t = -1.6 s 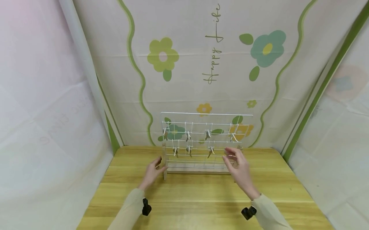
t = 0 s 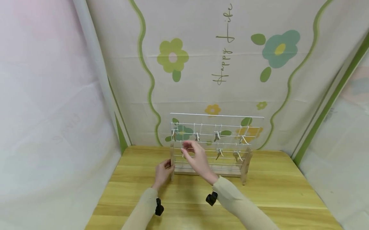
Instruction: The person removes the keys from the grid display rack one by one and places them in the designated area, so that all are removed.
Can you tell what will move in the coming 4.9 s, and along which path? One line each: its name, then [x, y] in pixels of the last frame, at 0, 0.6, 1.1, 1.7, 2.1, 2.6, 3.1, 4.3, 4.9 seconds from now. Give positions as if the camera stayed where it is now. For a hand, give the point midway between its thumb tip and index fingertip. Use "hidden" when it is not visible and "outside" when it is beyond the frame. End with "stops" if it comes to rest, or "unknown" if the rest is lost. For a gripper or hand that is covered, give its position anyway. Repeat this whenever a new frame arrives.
silver key on a ring: [174, 136] [174, 136] [174, 136] [174, 137] [174, 138] [175, 143] [182, 158] [185, 191] [185, 193]
right hand: [181, 148] [176, 136] [173, 133] [173, 135] [172, 137] [175, 140] [182, 154] [186, 188] [186, 189]

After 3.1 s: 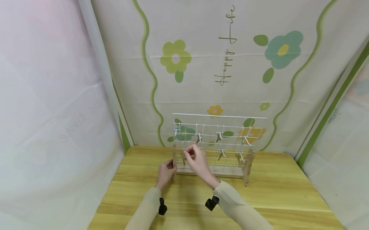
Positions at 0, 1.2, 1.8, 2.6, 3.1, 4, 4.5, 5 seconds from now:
silver key on a ring: [184, 158] [187, 191] stops
right hand: [184, 154] [188, 188] [188, 189] [190, 190] [193, 180] [202, 140] [200, 138] [199, 137]

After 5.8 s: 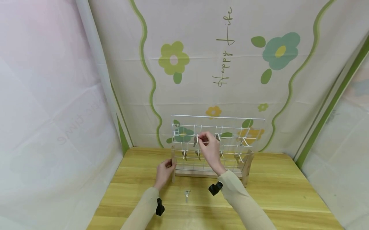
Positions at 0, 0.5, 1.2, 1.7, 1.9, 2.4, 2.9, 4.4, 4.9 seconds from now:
silver key on a ring: [195, 141] [197, 146] [198, 157] [196, 177] [195, 182] [194, 192] [194, 194] stops
right hand: [199, 139] [200, 142] [200, 154] [197, 175] [197, 179] [196, 188] [195, 191] [199, 187] [208, 176]

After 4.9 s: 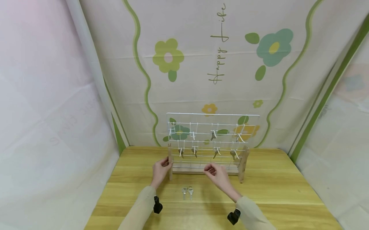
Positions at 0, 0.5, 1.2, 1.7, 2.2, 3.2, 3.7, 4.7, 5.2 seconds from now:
silver key on a ring: [213, 135] [213, 135] [213, 136] [214, 138] [215, 142] [207, 168] [202, 183] [198, 192] [198, 192]
right hand: [204, 173] [216, 150] [216, 134] [216, 134] [218, 138] [209, 165] [203, 180] [199, 188] [198, 188]

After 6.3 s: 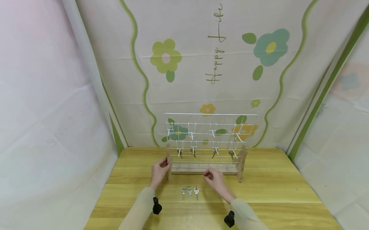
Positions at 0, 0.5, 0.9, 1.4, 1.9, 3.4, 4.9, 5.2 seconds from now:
silver key on a ring: [236, 138] [236, 138] [236, 138] [236, 138] [236, 139] [236, 154] [209, 191] [206, 192]
right hand: [204, 179] [217, 164] [233, 155] [242, 141] [240, 138] [240, 151] [212, 189] [209, 190]

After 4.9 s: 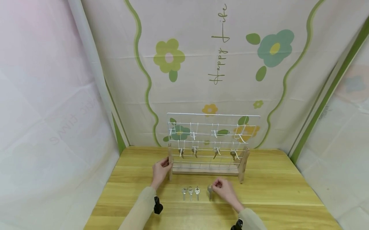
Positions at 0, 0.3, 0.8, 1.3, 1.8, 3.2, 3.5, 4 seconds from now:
right hand: [213, 190] [210, 190] [207, 190] [207, 190] [207, 190] [182, 155] stops

